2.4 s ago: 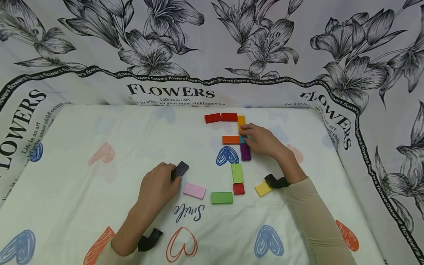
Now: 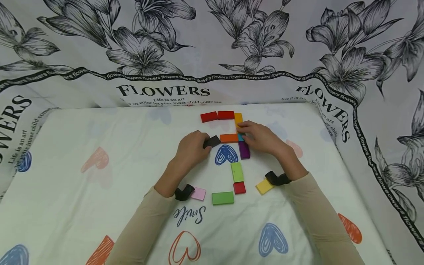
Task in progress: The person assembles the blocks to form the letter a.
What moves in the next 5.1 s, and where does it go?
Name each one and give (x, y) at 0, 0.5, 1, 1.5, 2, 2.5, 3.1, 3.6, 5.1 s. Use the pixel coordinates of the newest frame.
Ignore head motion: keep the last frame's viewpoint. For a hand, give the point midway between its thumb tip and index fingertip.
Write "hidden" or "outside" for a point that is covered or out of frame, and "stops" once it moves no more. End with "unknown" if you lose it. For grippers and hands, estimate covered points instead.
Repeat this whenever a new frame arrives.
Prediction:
pink rectangular block: (197, 193) (197, 193) (197, 193) (197, 193) (197, 193) (197, 193) (197, 193) (193, 190) (195, 155)
left hand: (206, 144) (205, 143) (205, 143) (206, 143) (206, 142) (196, 149) (194, 187) (185, 191) (191, 164)

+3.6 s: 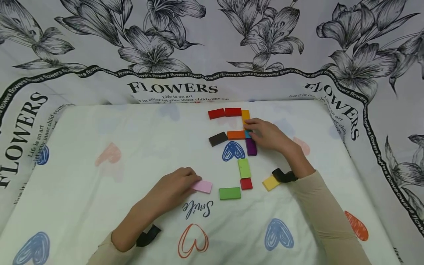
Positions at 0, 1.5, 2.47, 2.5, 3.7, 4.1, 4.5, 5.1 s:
pink rectangular block: (201, 185) (203, 152) (207, 153) (207, 153) (209, 154) stops
green rectangular block: (230, 193) (230, 193) (230, 193) (230, 193) (230, 193) (230, 193) (230, 193) (222, 182)
left hand: (193, 187) (199, 160) (203, 163) (203, 162) (204, 163) (206, 167) (224, 196) (216, 183)

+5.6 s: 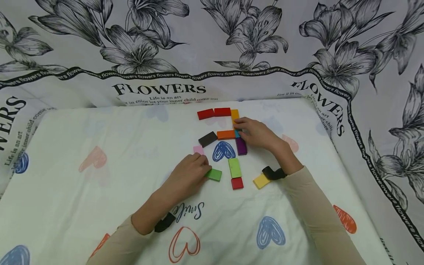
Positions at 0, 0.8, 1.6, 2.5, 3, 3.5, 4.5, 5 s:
left hand: (205, 175) (206, 172) (208, 171) (208, 168) (202, 162) stops
right hand: (231, 130) (231, 130) (231, 130) (231, 130) (230, 129) (231, 136) (227, 168) (230, 168)

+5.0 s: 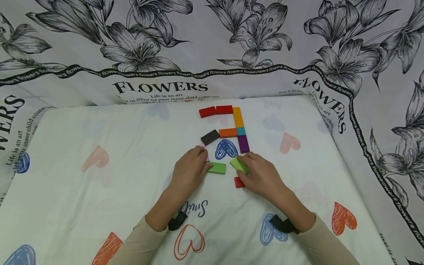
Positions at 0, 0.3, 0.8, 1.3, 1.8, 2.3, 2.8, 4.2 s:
lime green rectangular block: (240, 166) (241, 165) (245, 162) (258, 161) stops
small red square block: (240, 182) (240, 182) (240, 182) (240, 182) (240, 182) (240, 182) (240, 182) (239, 172)
right hand: (233, 166) (234, 167) (241, 165) (254, 163) (256, 164) (249, 169) (233, 188) (235, 177)

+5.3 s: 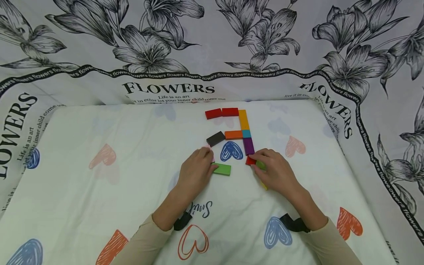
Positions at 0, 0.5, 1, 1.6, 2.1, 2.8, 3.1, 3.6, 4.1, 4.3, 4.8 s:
pale yellow rectangular block: (265, 185) (265, 185) (265, 185) (265, 185) (271, 189) (272, 189) (274, 190) (267, 192) (252, 179) (247, 178) (245, 175)
right hand: (246, 163) (247, 163) (247, 164) (254, 175) (264, 183) (270, 185) (273, 187) (266, 188) (248, 176) (244, 175) (241, 173)

